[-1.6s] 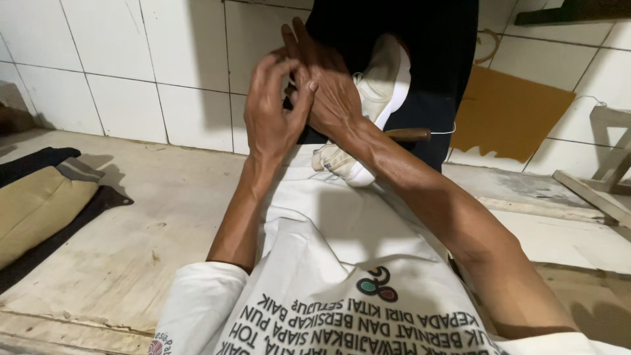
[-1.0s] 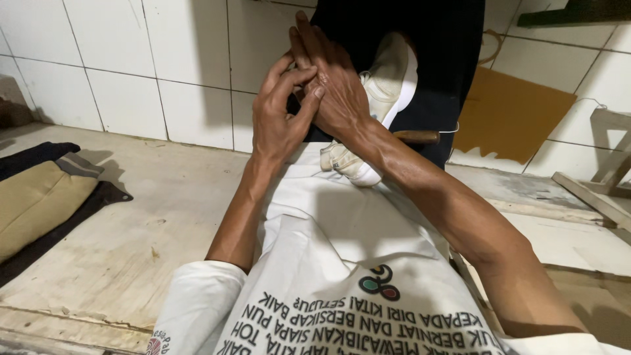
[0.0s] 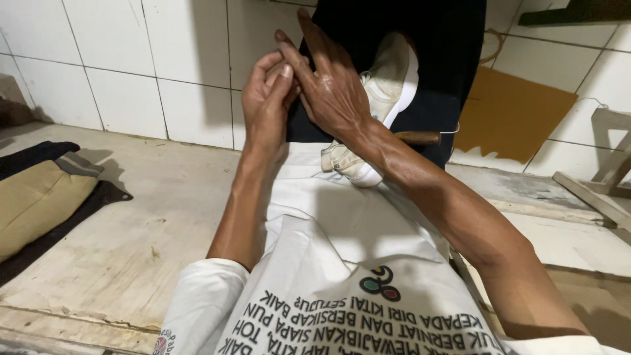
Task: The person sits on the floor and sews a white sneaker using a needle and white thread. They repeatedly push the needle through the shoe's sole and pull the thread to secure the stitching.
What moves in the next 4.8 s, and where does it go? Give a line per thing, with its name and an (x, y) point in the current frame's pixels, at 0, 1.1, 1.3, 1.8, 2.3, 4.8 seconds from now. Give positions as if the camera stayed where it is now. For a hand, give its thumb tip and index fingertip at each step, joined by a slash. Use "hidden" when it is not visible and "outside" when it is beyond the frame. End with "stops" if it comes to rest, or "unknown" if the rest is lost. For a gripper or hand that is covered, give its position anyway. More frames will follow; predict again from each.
left hand: (292, 74)/(289, 60) (301, 61)/(299, 48) (293, 57)/(301, 54) (286, 31)/(297, 55) unknown
right hand: (299, 75)/(280, 40) (298, 81)/(275, 36) (313, 91)/(282, 42) (299, 76)/(300, 44) (310, 77)/(313, 73) (329, 92)/(342, 106)

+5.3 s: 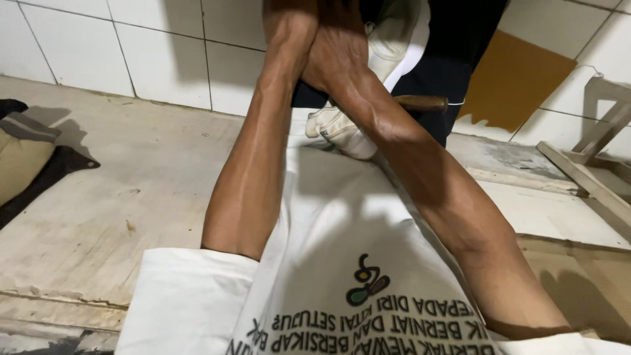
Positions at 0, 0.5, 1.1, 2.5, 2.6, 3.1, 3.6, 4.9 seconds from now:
wooden-handled stitching awl: (419, 102) (419, 102) (419, 102) (419, 102) (419, 102) (419, 102) (419, 102) (399, 117)
white thread: (456, 104) (456, 104) (456, 104) (456, 104) (456, 104) (456, 104) (456, 104) (340, 107)
left hand: (285, 8)/(290, 21) (309, 11)/(307, 17) outside (331, 58)/(320, 52) (334, 69)/(321, 59) (306, 86)/(326, 73) (264, 83)/(315, 82) (322, 111)/(307, 118)
right hand: (295, 26)/(302, 18) (292, 29)/(299, 8) (288, 39)/outside (297, 94)/(280, 54) (307, 97)/(281, 62) (315, 120)/(268, 78) (293, 141)/(281, 84) (392, 131)/(393, 120)

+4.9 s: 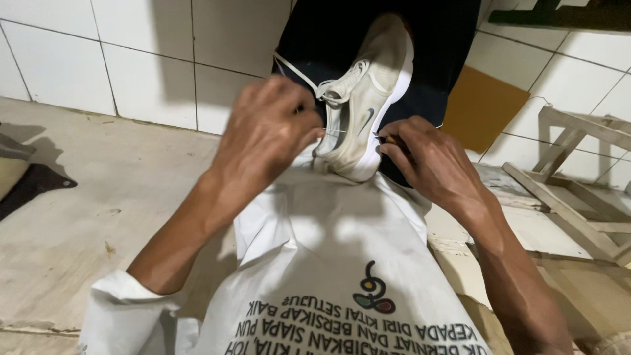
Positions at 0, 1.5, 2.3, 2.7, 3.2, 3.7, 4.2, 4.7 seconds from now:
white sneaker: (369, 101) (374, 101) (386, 101) (374, 100) (379, 96) (323, 91) (336, 96) (339, 96)
wooden-handled stitching awl: (390, 140) (387, 138) (393, 135) (386, 129) (410, 128) (360, 129) (409, 138) (384, 145)
white thread: (333, 131) (283, 97) (346, 118) (379, 126) (395, 112) (348, 108) (365, 120) (363, 125)
left hand: (323, 134)/(309, 141) (352, 141)/(355, 149) (347, 115)/(346, 133) (380, 148)/(348, 144) (379, 140)/(354, 131) (323, 165)/(296, 148) (340, 167)/(306, 152) (340, 167)/(310, 150)
right hand: (385, 153)/(385, 143) (385, 147)/(389, 141) (385, 145)/(390, 137) (383, 140)/(381, 122) (414, 115)/(410, 99) (360, 118)/(354, 102) (393, 146)/(401, 140) (369, 148)/(370, 143)

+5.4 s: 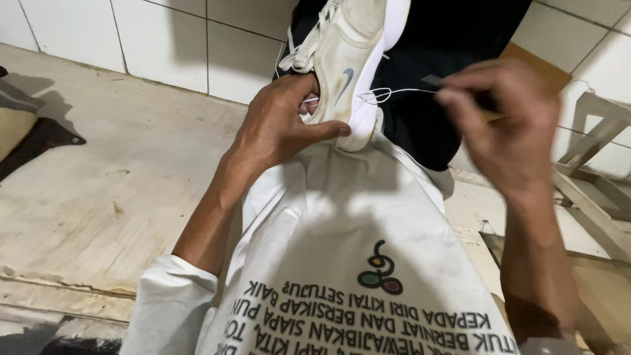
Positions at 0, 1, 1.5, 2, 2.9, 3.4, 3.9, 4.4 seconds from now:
white sneaker: (355, 53) (356, 56) (352, 56) (328, 60) (341, 74) (341, 70) (338, 62) (335, 56)
wooden-handled stitching awl: (463, 93) (413, 113) hidden hidden (402, 99) (397, 81) (393, 75) hidden
white thread: (394, 93) (375, 99) (457, 83) (377, 88) (348, 104) (353, 71) (344, 68) (339, 65)
left hand: (346, 135)/(320, 111) (349, 136)/(329, 104) (346, 134)/(322, 105) (318, 93)/(295, 116) (324, 110)/(279, 124) (267, 59)/(236, 86) (250, 3)/(256, 35) (271, 41)/(254, 44)
right hand: (442, 91)/(454, 90) (385, 114)/(386, 111) (536, 149)/(534, 150) (611, 138)/(596, 154) (362, 85)/(366, 87) (368, 62)/(376, 74) (366, 57)/(372, 69) (362, 56)/(369, 69)

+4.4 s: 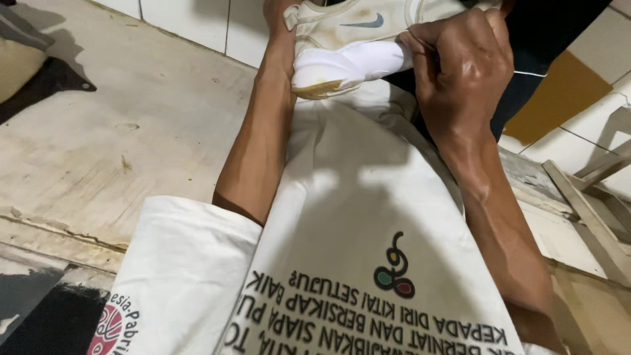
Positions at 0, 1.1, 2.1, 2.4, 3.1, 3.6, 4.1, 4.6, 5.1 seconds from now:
white sneaker: (380, 28) (416, 32) (396, 45) (395, 46) (398, 55) (406, 56) (404, 65) (392, 59) (391, 60)
wooden-handled stitching awl: hidden (516, 99) (406, 106) (405, 109) (405, 112) (415, 113) (410, 123) (412, 104) (415, 100)
white thread: (385, 38) (466, 72) (496, 62) stops
left hand: (306, 1)/(288, 2) (355, 109)/(342, 90) (369, 107)/(367, 98) (366, 107)/(362, 103) (367, 110)/(366, 107) (369, 122)/(379, 111) (368, 128)/(355, 124) (366, 116)/(379, 115) (370, 107)/(341, 102)
right hand: (416, 31)/(421, 48) (485, 73)/(499, 81) (401, 128)/(392, 97) (400, 125)/(392, 99) (400, 127)/(391, 102) (410, 125)/(405, 111) (402, 121)/(393, 119) (394, 100)/(398, 112) (398, 107)/(399, 105)

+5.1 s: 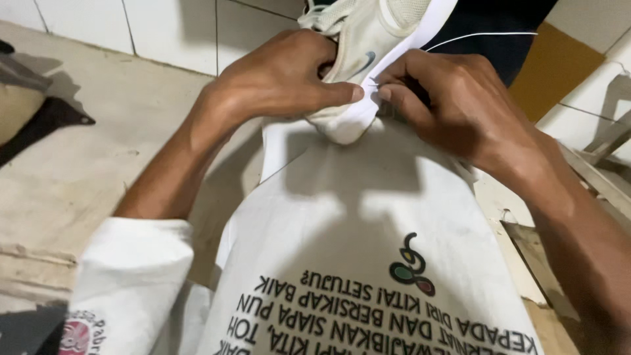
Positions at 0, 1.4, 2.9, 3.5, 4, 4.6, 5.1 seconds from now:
white sneaker: (375, 47) (380, 42) (412, 44) (402, 47) (404, 47) (404, 48) (425, 51)
wooden-handled stitching awl: (404, 87) (411, 86) (423, 93) (413, 94) (450, 84) (469, 114) (476, 94)
white thread: (473, 34) (473, 34) (333, 60) (410, 86) (412, 83) (430, 80) (439, 83)
left hand: (358, 100)/(328, 99) (326, 72)/(309, 89) (370, 72)/(353, 75) (376, 119)/(339, 104) (394, 111)/(367, 94) (391, 112)/(343, 95) (404, 122)/(394, 90)
right hand: (388, 96)/(388, 93) (396, 98)/(391, 86) (397, 96)/(416, 98) (399, 99)/(413, 111) (465, 93)/(460, 127) (459, 113)/(451, 110) (448, 90)/(450, 99)

